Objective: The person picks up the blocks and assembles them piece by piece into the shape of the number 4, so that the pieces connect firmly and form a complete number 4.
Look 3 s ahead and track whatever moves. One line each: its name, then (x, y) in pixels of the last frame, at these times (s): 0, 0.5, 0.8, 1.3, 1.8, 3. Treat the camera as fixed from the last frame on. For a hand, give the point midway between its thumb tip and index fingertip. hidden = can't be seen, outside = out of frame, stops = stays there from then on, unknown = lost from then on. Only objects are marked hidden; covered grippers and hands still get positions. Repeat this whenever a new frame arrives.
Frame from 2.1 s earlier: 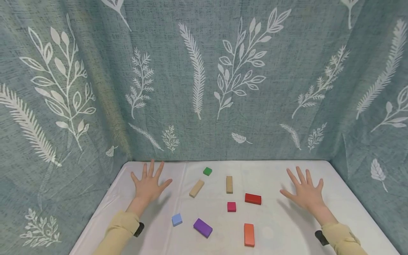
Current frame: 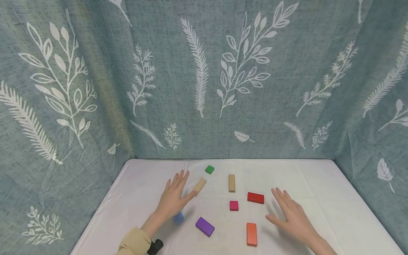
left hand: (184, 180) (192, 185) (197, 189) (205, 196) (211, 203) (226, 217)
right hand: (258, 199) (251, 204) (247, 209) (242, 217) (236, 228) (221, 253)

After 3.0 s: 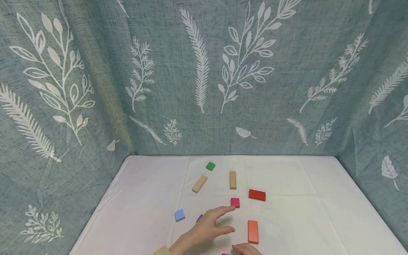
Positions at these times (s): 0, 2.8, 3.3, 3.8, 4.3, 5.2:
orange rectangular block: (253, 232) (253, 232) (251, 232) (249, 228) (243, 223) (238, 216)
left hand: (226, 215) (243, 229) (242, 229) (238, 225) (233, 219) (229, 213)

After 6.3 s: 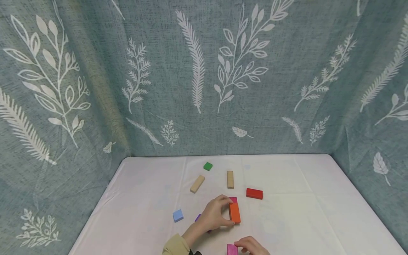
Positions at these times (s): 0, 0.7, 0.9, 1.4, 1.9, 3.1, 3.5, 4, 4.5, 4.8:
magenta rectangular block: (232, 251) (232, 251) (232, 252) (231, 253) (231, 253) (231, 253) (232, 249) (237, 241) (240, 230) (241, 226)
right hand: (224, 249) (223, 249) (223, 250) (222, 251) (222, 252) (224, 250) (225, 244) (230, 235) (232, 225) (232, 222)

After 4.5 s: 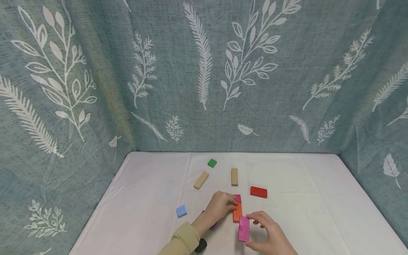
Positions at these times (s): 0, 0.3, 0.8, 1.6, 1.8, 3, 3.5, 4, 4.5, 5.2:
right hand: (235, 224) (236, 222) (231, 225) (229, 230) (229, 231) (229, 230) (230, 231) (231, 231) (233, 223) (245, 201)

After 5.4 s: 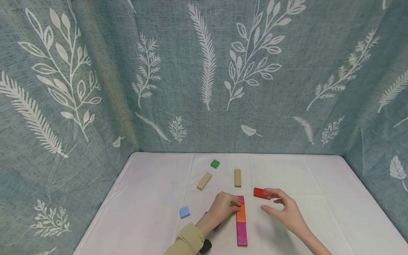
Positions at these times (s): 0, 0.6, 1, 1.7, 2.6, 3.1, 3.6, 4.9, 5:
right hand: (252, 196) (254, 196) (256, 192) (261, 183) (259, 191) stops

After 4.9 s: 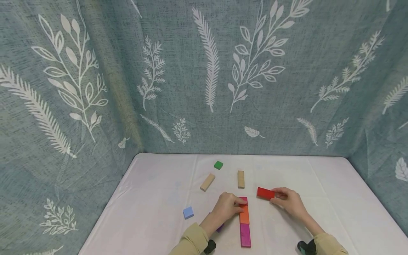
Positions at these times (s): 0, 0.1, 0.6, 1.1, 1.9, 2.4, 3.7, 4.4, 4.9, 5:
red rectangular block: (266, 193) (266, 193) (266, 187) (263, 185) (258, 193) (258, 197) (256, 203) stops
right hand: (262, 193) (262, 192) (262, 187) (260, 185) (254, 191) (254, 196) (251, 200) stops

